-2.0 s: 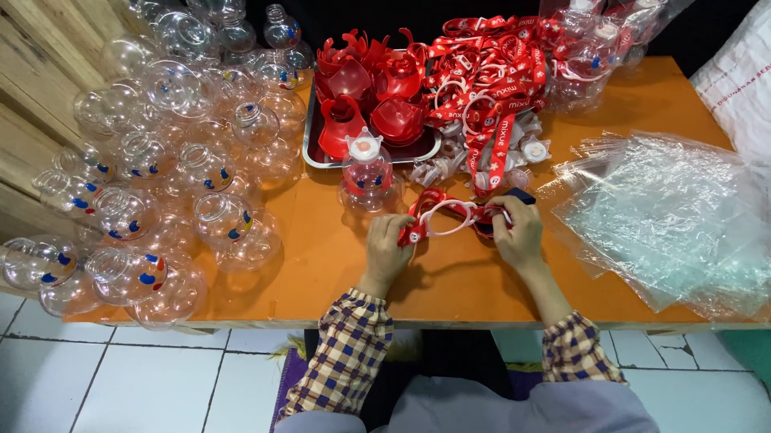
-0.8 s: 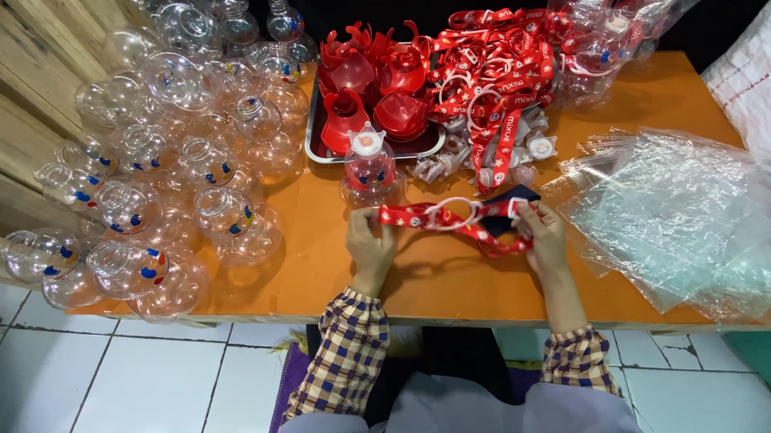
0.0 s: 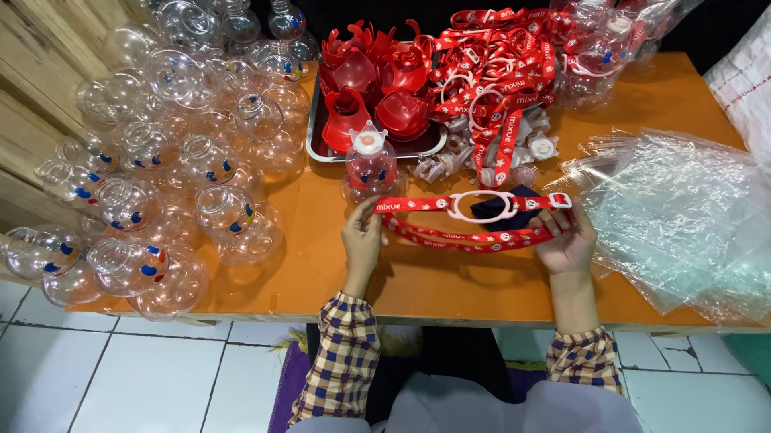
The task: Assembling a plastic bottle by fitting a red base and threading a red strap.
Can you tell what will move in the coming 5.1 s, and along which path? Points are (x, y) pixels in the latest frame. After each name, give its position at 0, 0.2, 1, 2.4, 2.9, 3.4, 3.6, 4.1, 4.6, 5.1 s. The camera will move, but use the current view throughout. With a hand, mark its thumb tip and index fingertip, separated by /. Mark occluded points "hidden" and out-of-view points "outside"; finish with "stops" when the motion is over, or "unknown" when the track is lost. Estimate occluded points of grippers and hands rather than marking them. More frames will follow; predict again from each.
red lanyard strap with pale ring: (472, 219) (467, 218) (469, 216) (440, 232) (438, 234) (435, 233) (435, 233) (439, 237) (442, 242) (436, 244)
left hand: (377, 214)/(378, 198) (370, 212)/(372, 197) (368, 233)/(366, 210) (491, 238)/(486, 203) (482, 240)/(476, 217) (478, 234)/(470, 214) stops
right hand: (577, 200)/(571, 219) (566, 202)/(564, 221) (571, 191)/(566, 198) (488, 212)/(480, 219) (479, 232)/(477, 222) (489, 221)/(486, 216) (493, 217)/(490, 216) (505, 212)/(499, 210) (511, 207)/(506, 205) (500, 217)/(488, 208)

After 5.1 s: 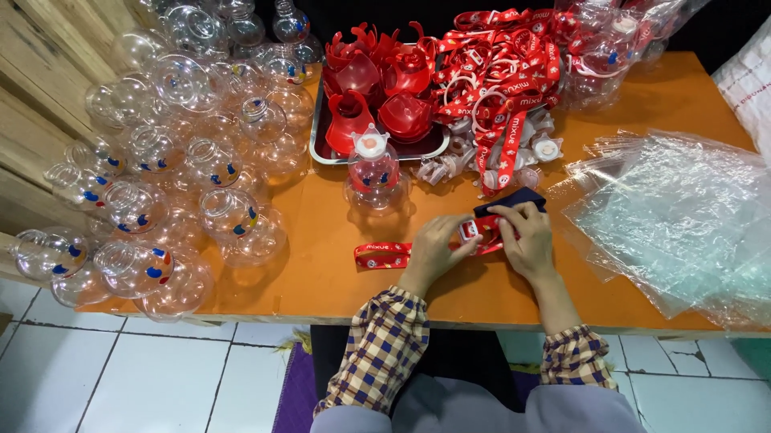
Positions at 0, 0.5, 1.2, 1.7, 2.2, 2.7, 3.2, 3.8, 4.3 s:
red lanyard strap with pale ring: (438, 247) (432, 247) (436, 249) (437, 248) (442, 248) (444, 248) (431, 250) (459, 242) (463, 244)
left hand: (479, 238)/(473, 219) (479, 235)/(469, 215) (482, 246)/(478, 227) (484, 248)/(483, 227) (482, 246)/(479, 225) (489, 253)/(486, 234) (479, 246)/(470, 225) (455, 258)/(448, 214) (458, 255)/(450, 224)
right hand: (503, 219)/(491, 210) (480, 232)/(477, 218) (494, 215)/(507, 247) (502, 210)/(508, 240) (520, 221)/(514, 219) (513, 205)/(515, 206) (474, 254)/(469, 210) (520, 225)/(506, 220) (519, 226)/(509, 221)

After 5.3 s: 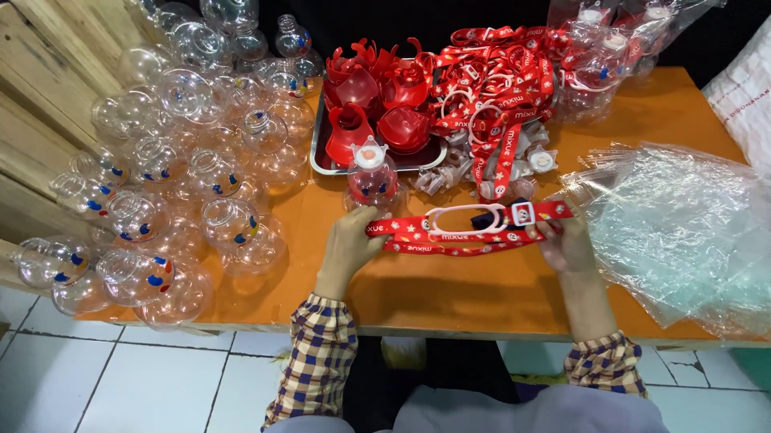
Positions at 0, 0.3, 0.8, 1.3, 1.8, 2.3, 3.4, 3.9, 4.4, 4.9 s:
red lanyard strap with pale ring: (465, 230) (450, 234) (452, 237) (466, 230) (450, 229) (434, 234) (443, 232) (456, 228) (456, 211) (445, 202)
clear snowman bottle with white cap and red base: (372, 183) (372, 183) (372, 183) (372, 183) (372, 183) (372, 183) (367, 184) (429, 255) (442, 251) (442, 237)
left hand: (391, 228)/(376, 230) (382, 229)/(373, 233) (382, 237)/(373, 224) (374, 237)/(368, 230) (371, 225)/(369, 221) (375, 244)/(360, 228) (385, 215)/(343, 178) (434, 295)/(407, 235) (445, 288)/(416, 231) (438, 269)/(403, 233)
right hand: (547, 207)/(548, 209) (515, 214)/(518, 226) (528, 215)/(525, 242) (564, 203)/(540, 215) (522, 203)/(521, 214) (479, 231)/(491, 218) (459, 244)/(461, 233) (461, 246)/(454, 229) (448, 180)/(446, 172) (474, 185)/(463, 176)

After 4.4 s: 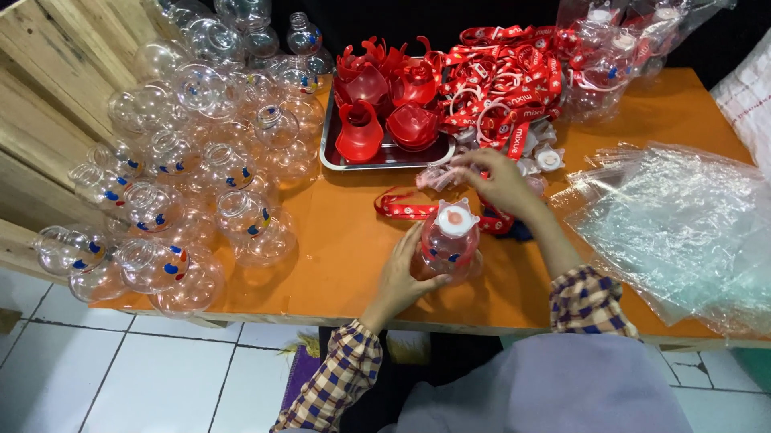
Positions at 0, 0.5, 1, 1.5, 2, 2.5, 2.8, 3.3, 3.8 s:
red lanyard strap with pale ring: (464, 204) (454, 194) (465, 203) (461, 205) (458, 209) (456, 212) (454, 213) (450, 219) (450, 223)
left hand: (451, 280)/(423, 224) (445, 261)/(411, 226) (456, 236)/(439, 181) (451, 231)/(434, 176) (440, 219)/(439, 199) (440, 221)/(441, 195) (441, 215)/(438, 196) (439, 224)/(430, 215) (442, 225)/(437, 213)
right hand: (456, 174)/(454, 166) (482, 177)/(472, 169) (479, 196)/(472, 188) (485, 210)/(483, 197) (480, 211)/(477, 188) (470, 218)/(469, 206) (467, 220)/(469, 207) (471, 216)/(470, 209) (464, 222)/(460, 221)

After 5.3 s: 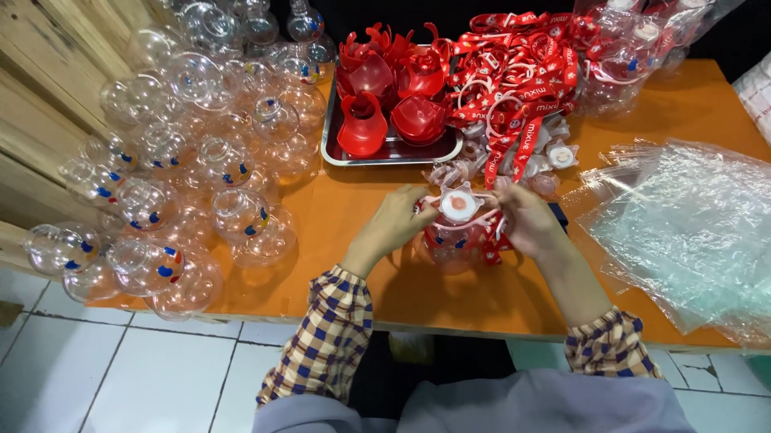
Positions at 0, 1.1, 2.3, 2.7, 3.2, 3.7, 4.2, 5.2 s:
red lanyard strap with pale ring: (466, 224) (459, 228) (460, 230) (459, 239) (458, 240) (455, 245) (454, 248) (445, 245)
left hand: (430, 209)/(429, 208) (426, 217)/(423, 226) (412, 220)/(405, 206) (467, 262)/(436, 193) (462, 248)/(435, 195) (460, 248)/(437, 194) (458, 249)/(438, 194) (430, 235)/(430, 228)
right hand: (501, 195)/(495, 197) (470, 189)/(467, 199) (477, 192)/(477, 209) (478, 220)/(477, 200) (477, 213)/(481, 211) (472, 253)/(471, 253) (471, 249)/(477, 256) (433, 224)/(453, 189)

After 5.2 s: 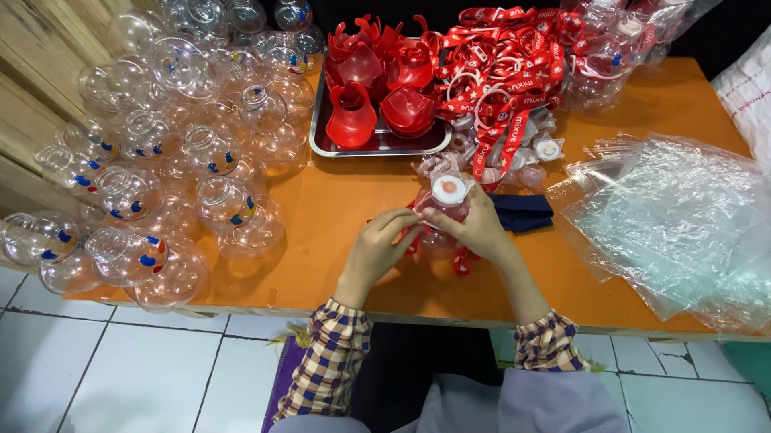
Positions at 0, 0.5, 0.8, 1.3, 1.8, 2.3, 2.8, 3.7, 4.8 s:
red lanyard strap with pale ring: (436, 238) (432, 237) (436, 237) (452, 242) (457, 242) (458, 241) (463, 240) (468, 241) (474, 238)
left hand: (422, 228)/(421, 221) (415, 235)/(414, 245) (415, 232)/(417, 227) (461, 242)/(432, 179) stops
right hand: (425, 217)/(444, 182) (420, 215)/(439, 179) (423, 213)/(443, 177) (456, 190)/(449, 181) (473, 216)/(472, 219) (470, 222)/(469, 229) (480, 220)/(479, 221) (497, 224)/(484, 215) (497, 235)/(494, 238)

